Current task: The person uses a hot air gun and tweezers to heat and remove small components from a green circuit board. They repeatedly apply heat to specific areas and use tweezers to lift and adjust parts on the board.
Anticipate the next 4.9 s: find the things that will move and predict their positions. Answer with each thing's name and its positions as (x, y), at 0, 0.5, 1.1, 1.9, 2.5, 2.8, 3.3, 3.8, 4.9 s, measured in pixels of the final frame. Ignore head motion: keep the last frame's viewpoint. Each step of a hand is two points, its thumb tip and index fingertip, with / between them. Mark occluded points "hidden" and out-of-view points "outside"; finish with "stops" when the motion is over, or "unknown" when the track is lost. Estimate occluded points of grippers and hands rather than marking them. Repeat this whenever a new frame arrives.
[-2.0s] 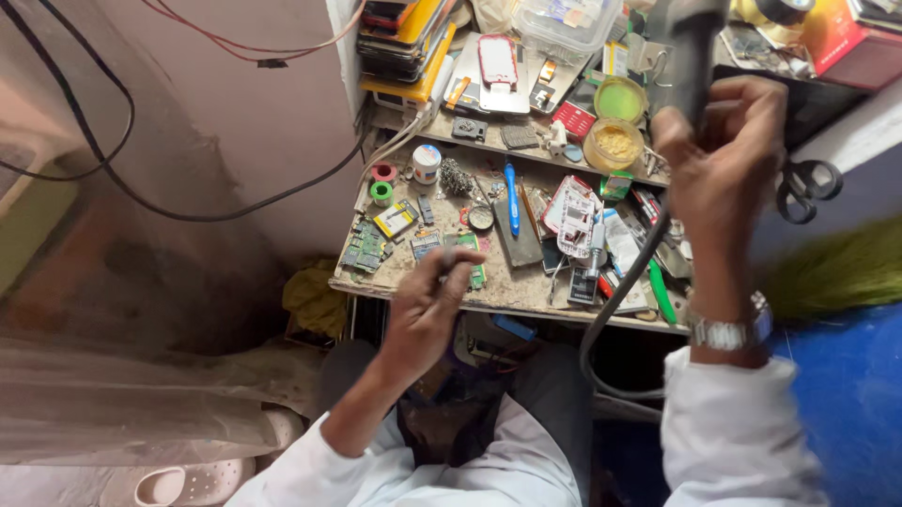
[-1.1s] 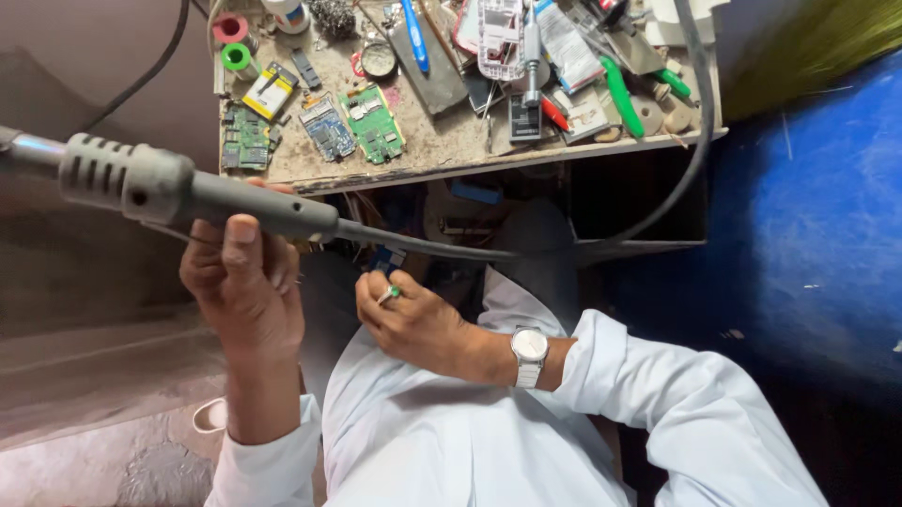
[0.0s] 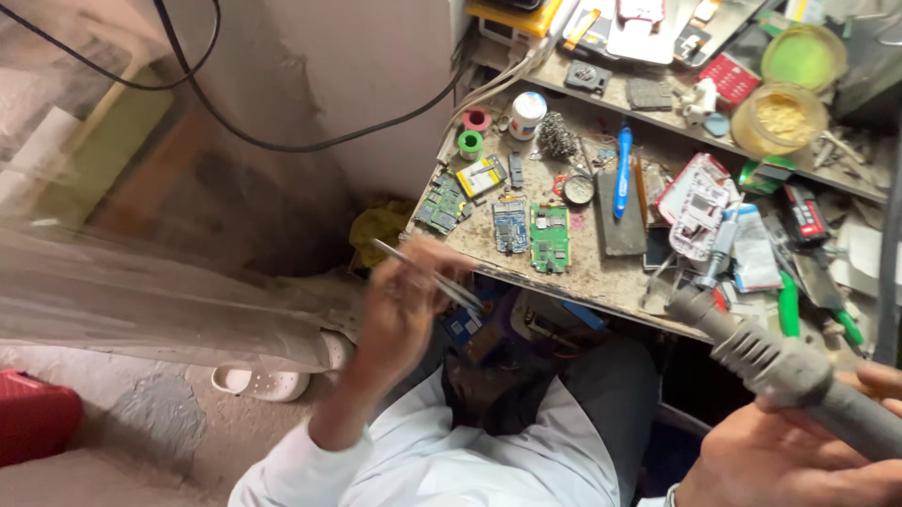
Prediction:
grey hot air gun: (817, 390) (691, 275) (633, 220) (613, 206) (605, 202) (604, 201) stops
flat silver tweezers: (427, 275) (431, 243) (446, 247) stops
left hand: (426, 264)/(467, 272) (460, 250)/(457, 237) (473, 257)/(462, 241) (475, 259)/(465, 240) (476, 256)/(465, 237) (475, 256)/(466, 238) (471, 257)/(461, 239) stops
right hand: (857, 440)/(880, 382) (772, 303)/(749, 264) (680, 211)/(695, 195) (640, 185)/(656, 179) (631, 177)/(643, 176) stops

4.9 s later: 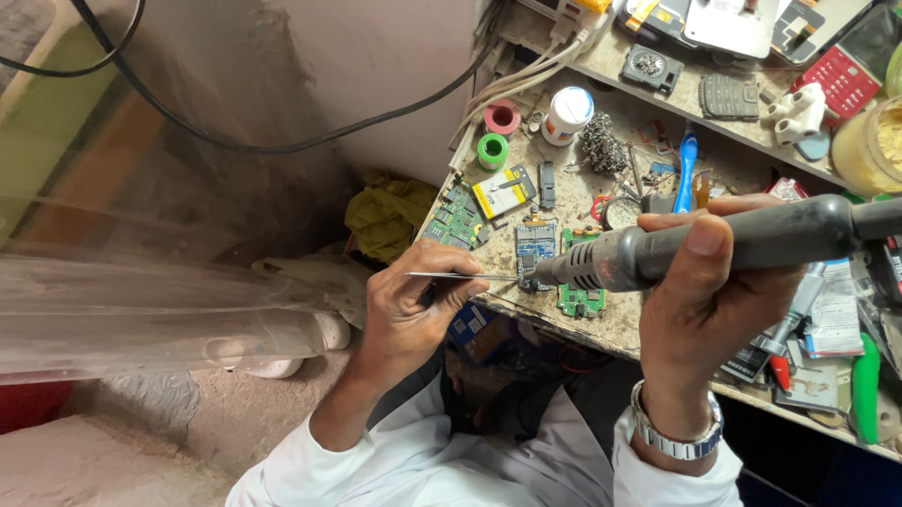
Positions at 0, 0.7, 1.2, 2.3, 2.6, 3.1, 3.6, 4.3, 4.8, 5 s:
right hand: (709, 237)/(719, 221) (702, 235)/(716, 217) (708, 231)/(716, 217) (703, 226)/(711, 216) stops

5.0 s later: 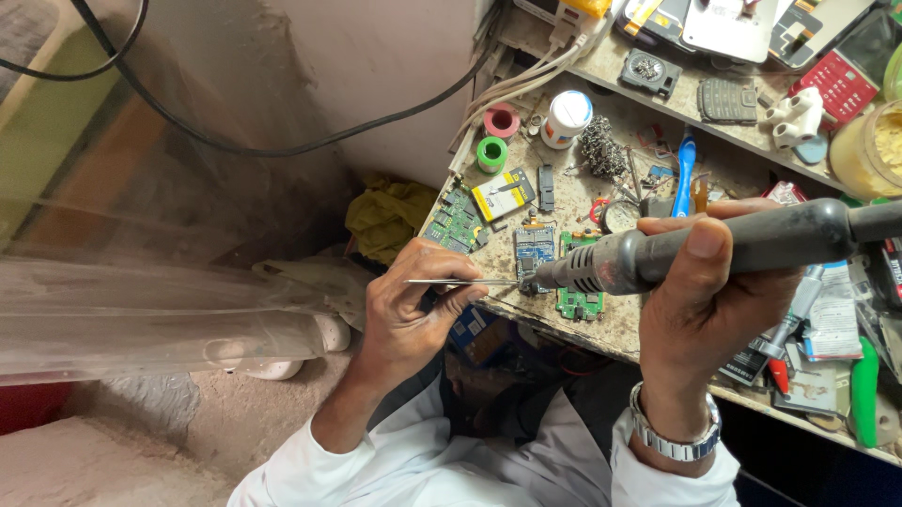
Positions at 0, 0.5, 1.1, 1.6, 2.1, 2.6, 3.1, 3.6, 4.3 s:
grey hot air gun: (662, 255) (660, 254) (685, 257) (820, 293) (854, 320) (850, 325) (858, 328) (871, 333) (870, 339)
flat silver tweezers: (459, 282) (460, 281) (457, 279) (450, 278) (439, 286) (431, 277) (424, 266) (425, 263) (431, 264)
left hand: (485, 290)/(470, 272) (486, 291)/(471, 274) (483, 290)/(470, 271) (478, 289)/(466, 269) (471, 298)/(456, 275) (451, 290)/(431, 270) (433, 275)/(417, 256) (431, 267)/(425, 259) (435, 266)/(432, 263)
right hand: (710, 238)/(718, 222) (710, 237)/(716, 219) (736, 249)/(744, 229) outside/(889, 288) outside/(900, 312) outside/(890, 326) outside/(892, 333) outside/(899, 341) outside

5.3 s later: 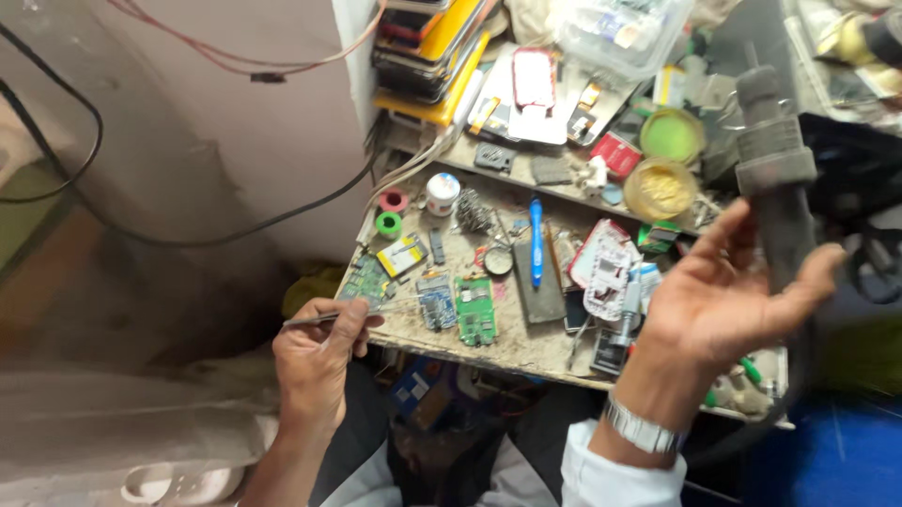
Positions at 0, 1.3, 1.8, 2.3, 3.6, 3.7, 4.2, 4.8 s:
flat silver tweezers: (327, 318) (344, 310) (349, 277) (362, 310) (364, 328) (364, 328) (363, 325) (355, 323)
left hand: (359, 307)/(362, 311) (374, 302)/(373, 305) (379, 274)/(387, 288) (375, 309)/(374, 310) (381, 334)/(374, 327) (381, 334)/(374, 327) (379, 329)/(373, 327) (368, 319)/(366, 326)

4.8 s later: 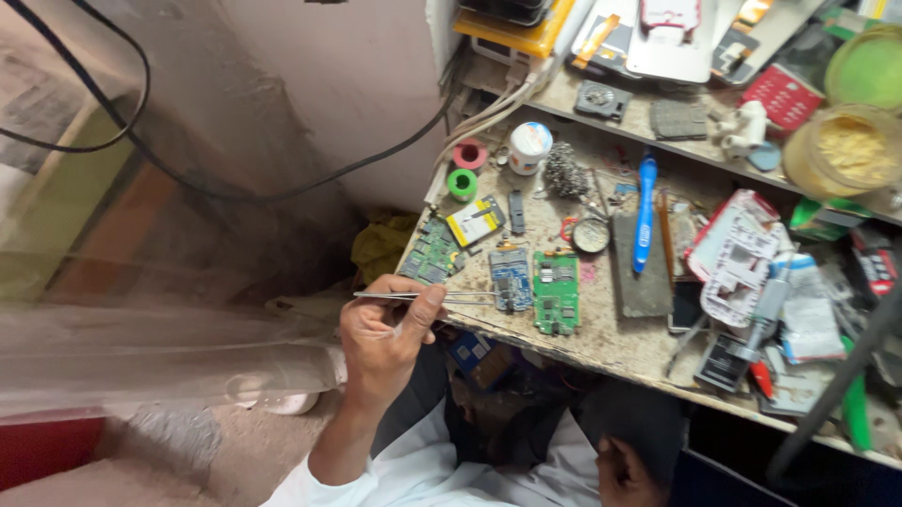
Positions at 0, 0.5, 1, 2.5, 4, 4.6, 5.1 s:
thin silver tweezers: (685, 345) (685, 345) hidden (582, 333) (581, 342) stops
right hand: (594, 420)/(603, 412) (630, 438)/(639, 430) (711, 344)/(687, 321) (565, 342)/(567, 319) (564, 347)/(567, 329) (559, 346)/(560, 328) (558, 345)/(560, 329)

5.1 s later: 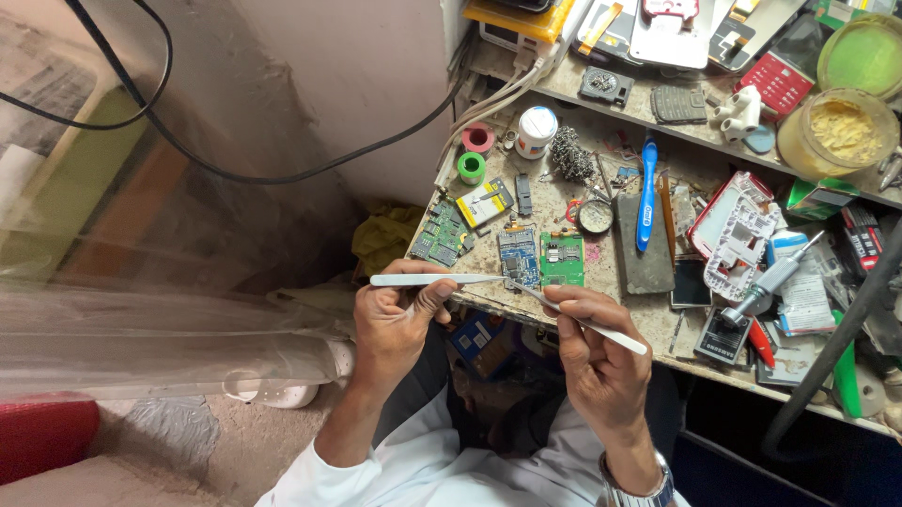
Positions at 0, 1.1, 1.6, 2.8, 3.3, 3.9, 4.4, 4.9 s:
thin silver tweezers: (581, 318) (613, 323) (636, 317) (633, 317) (634, 317) (629, 314) (631, 314) (587, 315)
left hand: (449, 285)/(448, 276) (444, 283)/(445, 279) (445, 287)/(444, 283) (427, 285)/(431, 278) (428, 284)/(432, 276) (434, 284)/(436, 277) (435, 281)/(437, 275) (430, 295)/(435, 286)
right hand: (562, 322)/(565, 305) (591, 322)/(600, 307) (616, 317)/(630, 300) (609, 318)/(623, 301) (609, 317)/(624, 300) (606, 317)/(621, 299) (606, 315)/(620, 299) (574, 313)/(564, 296)

